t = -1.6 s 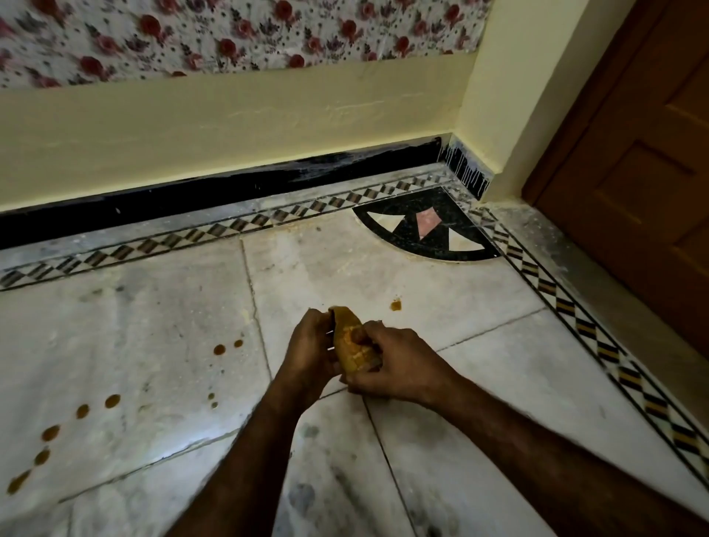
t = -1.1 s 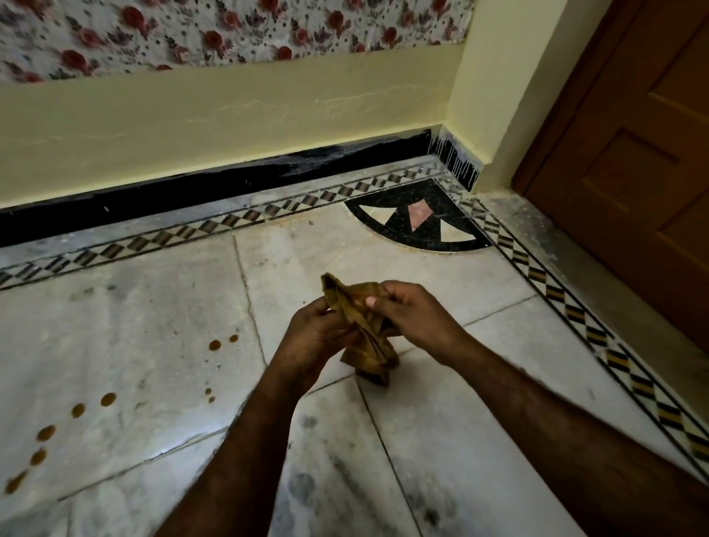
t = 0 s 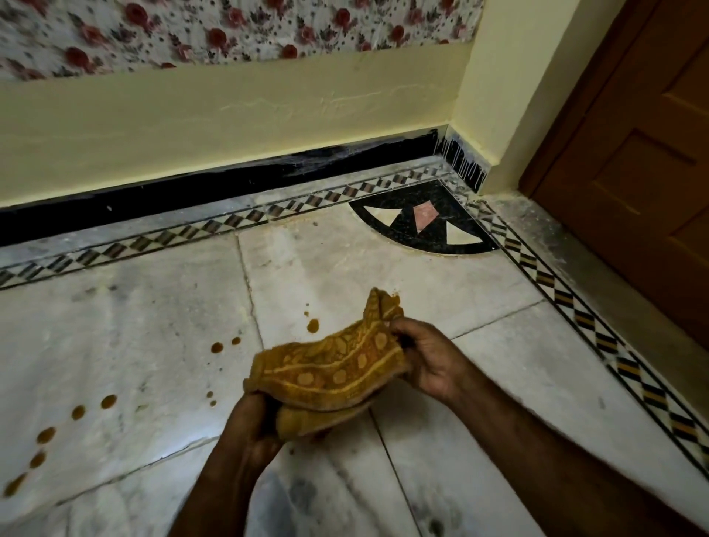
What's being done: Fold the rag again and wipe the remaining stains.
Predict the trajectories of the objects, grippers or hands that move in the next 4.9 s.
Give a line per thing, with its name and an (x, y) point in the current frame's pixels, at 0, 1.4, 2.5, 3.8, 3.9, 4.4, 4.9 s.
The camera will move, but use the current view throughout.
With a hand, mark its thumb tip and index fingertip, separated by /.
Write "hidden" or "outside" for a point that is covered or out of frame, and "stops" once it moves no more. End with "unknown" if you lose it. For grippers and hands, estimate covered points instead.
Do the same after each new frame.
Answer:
mustard yellow patterned rag: (329, 370) (376, 352) (366, 343) (372, 337) (379, 339) (420, 352) (419, 351)
left hand: (300, 362)/(311, 365) (302, 343)/(310, 339) (291, 328)/(301, 299) (380, 362)/(381, 339) (378, 345)/(378, 333) (404, 336)/(407, 314) (377, 361)/(358, 343)
right hand: (380, 326)/(369, 325) (429, 332)/(426, 311) (432, 320)/(419, 300) (368, 381)/(369, 366) (359, 397)/(369, 376) (421, 354)/(417, 337) (411, 356)/(423, 345)

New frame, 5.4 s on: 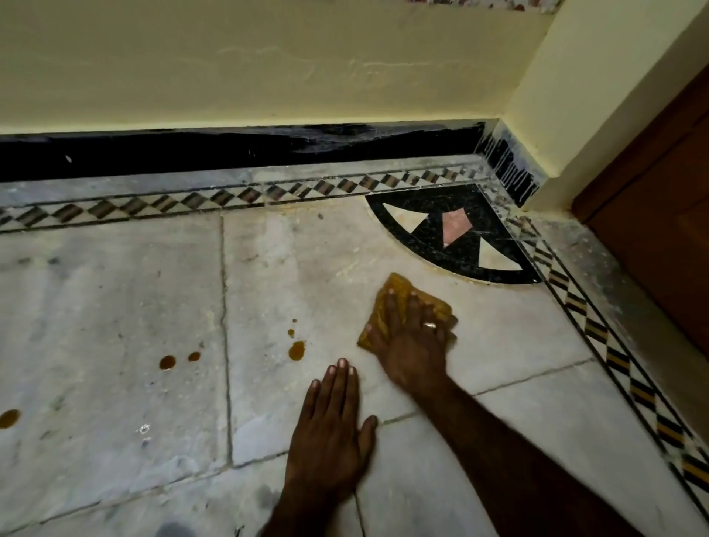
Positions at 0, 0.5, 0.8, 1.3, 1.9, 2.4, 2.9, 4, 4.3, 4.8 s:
mustard yellow patterned rag: (405, 313) (369, 343) (340, 320) (254, 363) (217, 388) (152, 371) (23, 437) outside outside outside
left hand: (369, 419)/(347, 374) (326, 430)/(286, 387) (303, 434)/(262, 389) (202, 465)/(164, 427) (120, 504)/(70, 467) (38, 528)/outside outside outside outside outside
right hand: (373, 327)/(395, 296) (345, 376)/(355, 331) (310, 348)/(333, 306) (224, 395)/(234, 347) (197, 424)/(206, 372) (112, 414)/(134, 356) outside/(2, 427) outside outside outside

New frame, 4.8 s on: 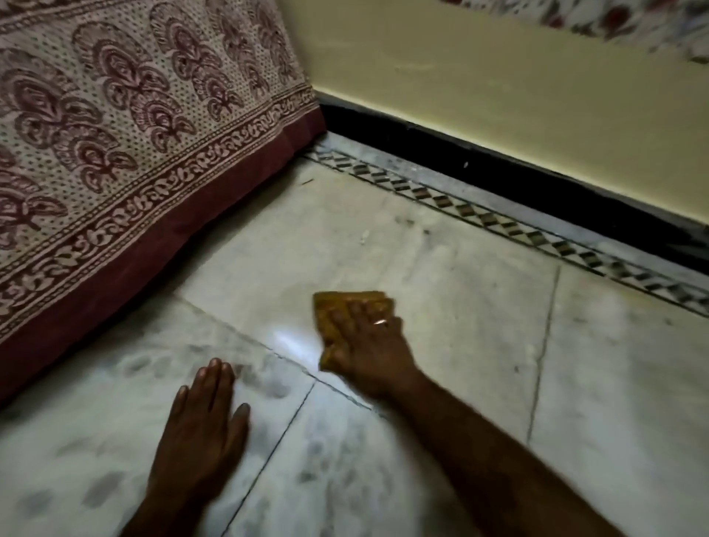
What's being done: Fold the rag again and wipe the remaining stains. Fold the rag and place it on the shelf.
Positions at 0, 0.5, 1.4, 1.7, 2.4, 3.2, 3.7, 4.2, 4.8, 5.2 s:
mustard yellow patterned rag: (350, 324) (515, 426) (631, 528) outside outside hidden hidden hidden hidden hidden
left hand: (243, 407)/(224, 372) (372, 432)/(349, 392) outside (626, 488)/(617, 494) unknown
right hand: (323, 353)/(333, 329) (476, 459)/(490, 402) outside/(602, 511) outside outside unknown

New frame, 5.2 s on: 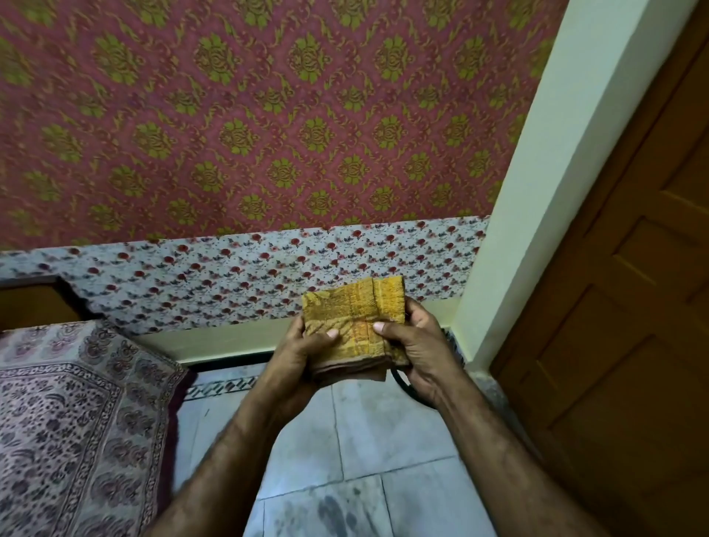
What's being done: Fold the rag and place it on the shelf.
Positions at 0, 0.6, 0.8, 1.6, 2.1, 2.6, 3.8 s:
mustard yellow patterned rag: (353, 326) (460, 440) outside hidden hidden hidden hidden
left hand: (342, 336)/(336, 309) (445, 468)/(423, 396) outside/(478, 503) unknown
right hand: (375, 330)/(376, 302) (484, 473)/(481, 411) outside/(557, 521) unknown

